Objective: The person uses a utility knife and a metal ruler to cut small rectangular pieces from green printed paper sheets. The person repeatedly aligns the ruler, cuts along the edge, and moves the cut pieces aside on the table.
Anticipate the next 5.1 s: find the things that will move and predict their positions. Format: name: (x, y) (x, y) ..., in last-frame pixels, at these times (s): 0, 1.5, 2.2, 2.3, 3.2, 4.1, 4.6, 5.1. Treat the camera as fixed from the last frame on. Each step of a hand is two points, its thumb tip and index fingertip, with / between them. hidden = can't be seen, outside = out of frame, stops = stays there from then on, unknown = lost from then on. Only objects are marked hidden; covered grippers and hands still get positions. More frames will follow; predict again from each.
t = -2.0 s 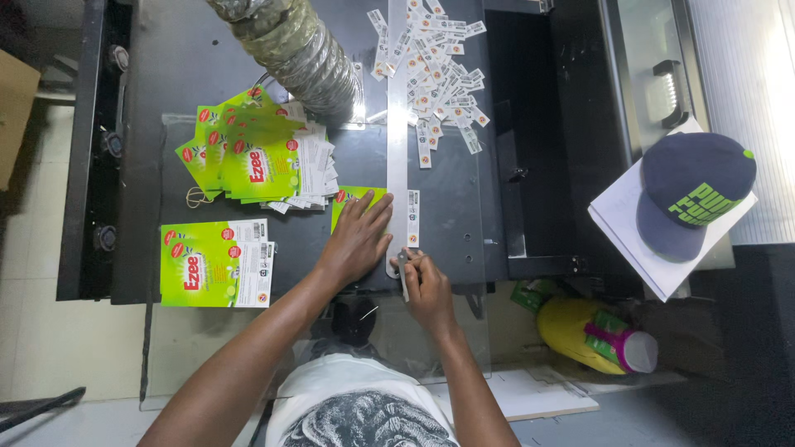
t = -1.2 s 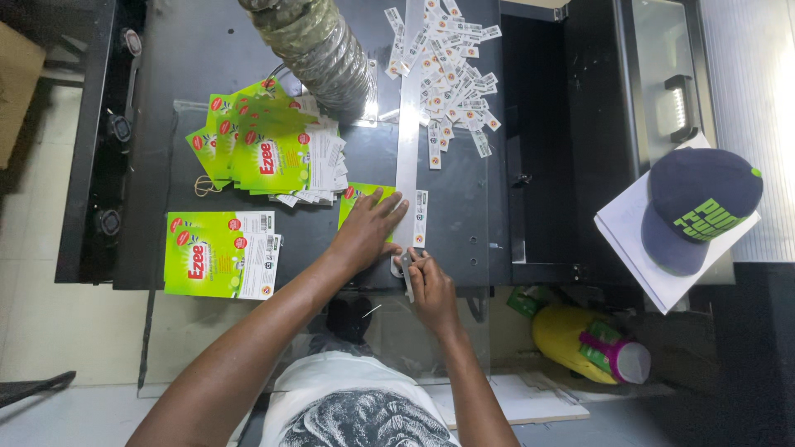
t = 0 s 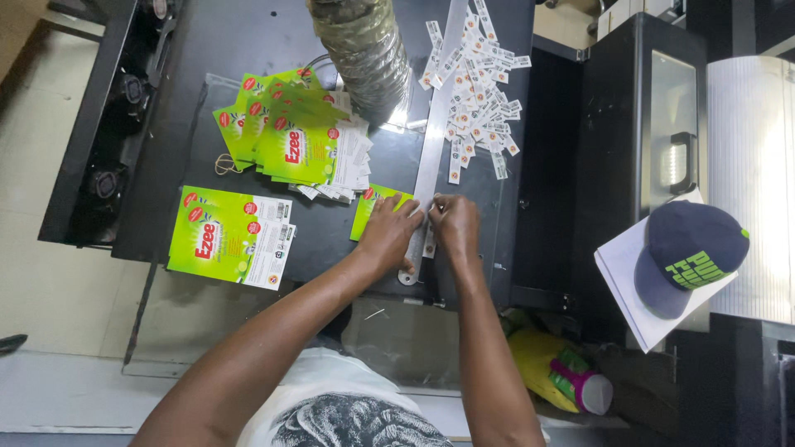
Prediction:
utility knife blade: (436, 211) (451, 237) (453, 239) (452, 238) (465, 218) (421, 276) stops
green printed sheet: (384, 219) (365, 249) (323, 149) (319, 149) stops
green printed sheet: (231, 247) (231, 247) (231, 247) (231, 247) (240, 247) (380, 231) (399, 224) (398, 222)
small white printed strip: (431, 236) (462, 203) (463, 207) (462, 206) hidden hidden hidden hidden
left hand: (413, 267)/(423, 215) (397, 289)/(391, 240) (350, 178)/(353, 135) (345, 183)/(344, 138) (236, 286)/(250, 260) (387, 263)/(406, 251) (410, 236)/(421, 207) (417, 239)/(423, 212)
right hand: (434, 208)/(430, 200) (462, 226)/(463, 224) (462, 228)/(468, 215) (463, 226)/(467, 215) (480, 201)/(473, 203) (426, 273)/(422, 277) (429, 279)/(422, 280) (429, 277)/(424, 284)

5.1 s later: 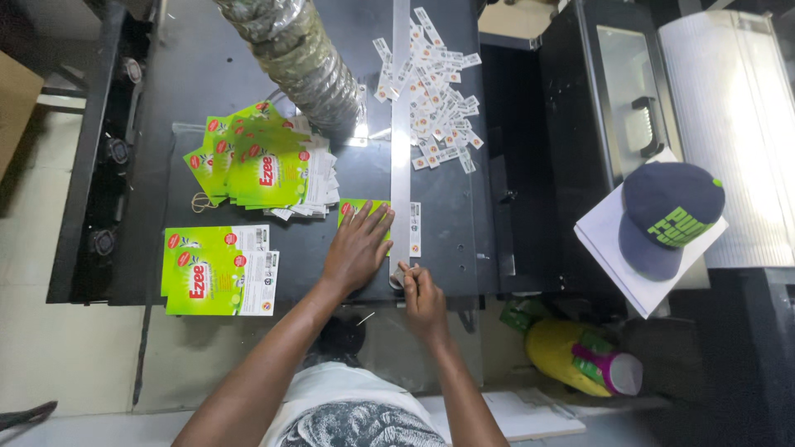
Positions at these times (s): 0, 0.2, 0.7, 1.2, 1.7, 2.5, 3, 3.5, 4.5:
utility knife blade: (405, 277) (404, 278) (404, 276) (402, 276) (402, 277) (403, 277) (403, 278) (431, 252) (417, 227)
left hand: (393, 241)/(395, 214) (392, 241)/(395, 214) (393, 242)/(395, 213) (394, 242)/(395, 214) (394, 243)/(395, 214) (395, 244)/(395, 215) (396, 254)/(395, 217) (398, 271)/(399, 211) (400, 266)/(403, 210)
right hand: (407, 275)/(406, 283) (408, 273)/(404, 281) (407, 271)/(403, 280) (406, 272)/(402, 280) (407, 274)/(403, 281) (407, 273)/(403, 280) (407, 273)/(404, 280) (439, 247)/(438, 242) (415, 225)/(412, 221)

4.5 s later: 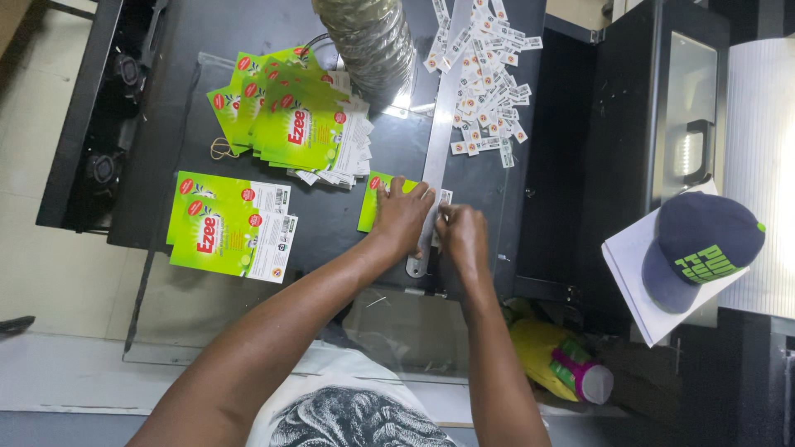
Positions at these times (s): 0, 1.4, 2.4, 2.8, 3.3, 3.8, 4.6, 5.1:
utility knife blade: (441, 216) (433, 261) (457, 252) (456, 248) (454, 237) (459, 193) (475, 209) (477, 266)
green printed sheet: (394, 207) (391, 207) (378, 216) (365, 241) (312, 212) (320, 230) (296, 125) (288, 115)
small white printed strip: (442, 211) (442, 211) (460, 230) (462, 227) (459, 220) (462, 174) hidden hidden
left hand: (417, 254)/(431, 195) (413, 254)/(430, 195) (410, 267)/(413, 206) (386, 268)/(394, 234) (343, 211)/(332, 190) (347, 262)/(338, 228) (317, 151)/(321, 121) (239, 278)/(253, 233)
right hand: (440, 213)/(437, 208) (431, 269)/(429, 260) (471, 248)/(464, 246) (470, 248)/(464, 246) (467, 242)/(461, 242) (472, 187)/(467, 188) (491, 201)/(482, 201) (488, 262)/(481, 261)

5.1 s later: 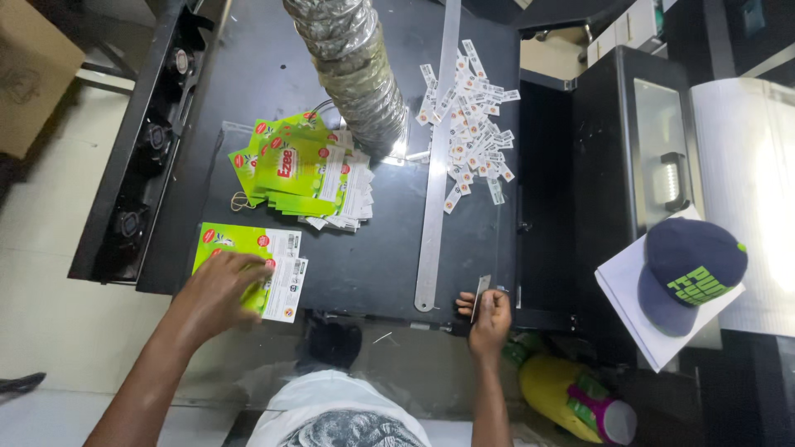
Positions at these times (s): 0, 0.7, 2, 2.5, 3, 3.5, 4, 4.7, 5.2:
utility knife blade: (479, 298) (470, 291) (417, 290) stops
green printed sheet: (252, 283) (345, 271) (403, 246) stops
left hand: (254, 319)/(268, 277) (359, 293)/(369, 290) (415, 261)/(424, 235) stops
right hand: (490, 294)/(484, 293) (479, 292)/(471, 292) (411, 311)/(422, 269) (412, 310)/(420, 271) (412, 311)/(420, 272) (412, 311)/(420, 271) (408, 312)/(419, 273) stops

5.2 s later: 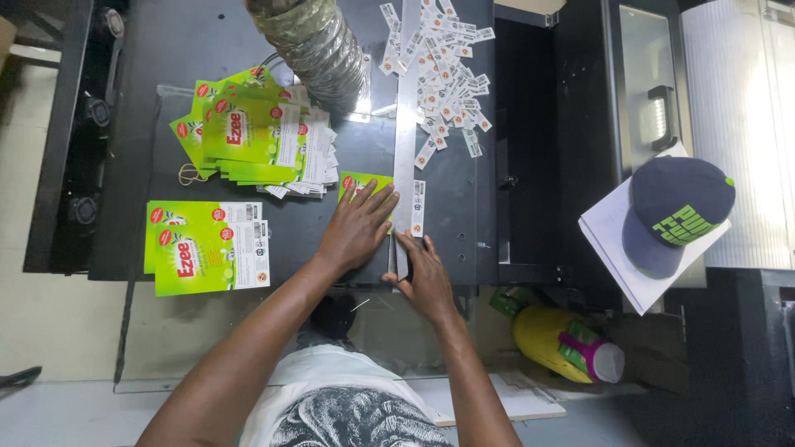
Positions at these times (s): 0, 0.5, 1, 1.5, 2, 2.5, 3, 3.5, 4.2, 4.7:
utility knife blade: (391, 255) (392, 257) (395, 261) (439, 220) (424, 188) (422, 176) (423, 174) (421, 198) (419, 235) (423, 186)
left hand: (391, 223)/(401, 198) (395, 230)/(400, 199) (396, 238)/(400, 201) (399, 255)/(402, 200) stops
right hand: (381, 274)/(396, 231) (382, 275)/(399, 231) (381, 282)/(405, 231) (444, 233)/(445, 212) (418, 191)/(422, 177) (418, 181)/(418, 170) (422, 182)/(418, 170) (419, 200)/(415, 194) (420, 245)/(420, 233) (418, 184)/(415, 178)

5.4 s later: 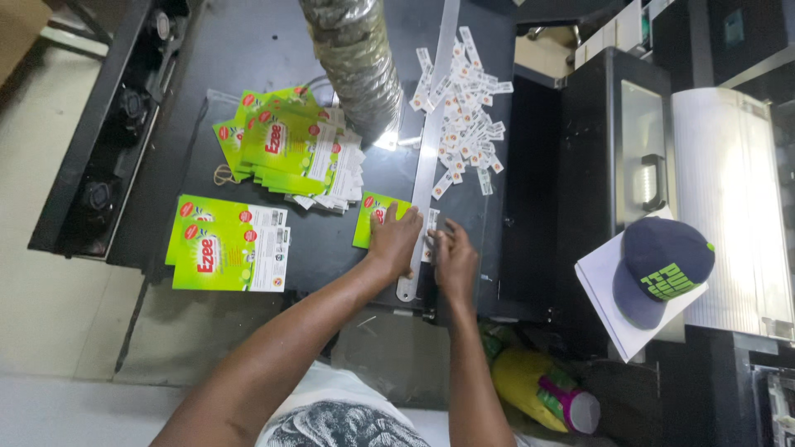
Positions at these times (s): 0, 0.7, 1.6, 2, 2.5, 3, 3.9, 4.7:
utility knife blade: (434, 236) (436, 277) (440, 277) (443, 277) (447, 245) (456, 201) (467, 279) (458, 283)
green printed sheet: (386, 223) (364, 246) (352, 266) (331, 172) (310, 166) (301, 163) stops
green printed sheet: (230, 257) (230, 257) (230, 257) (230, 257) (230, 257) (234, 259) (378, 242) (397, 236)
small white printed strip: (430, 235) (448, 239) (448, 240) (448, 241) (454, 218) (457, 174) hidden hidden
left hand: (408, 276)/(420, 217) (395, 292)/(393, 245) (369, 309)/(382, 275) (345, 203)/(361, 188) (310, 206)/(312, 180) (240, 300)/(245, 270) (378, 267)/(381, 264) (413, 265)/(416, 228)
right hand: (440, 235)/(444, 219) (444, 271)/(439, 263) (450, 273)/(440, 270) (452, 273)/(442, 271) (454, 244)/(447, 243) (467, 191)/(463, 190) (474, 278)/(466, 276) (470, 275)/(459, 273)

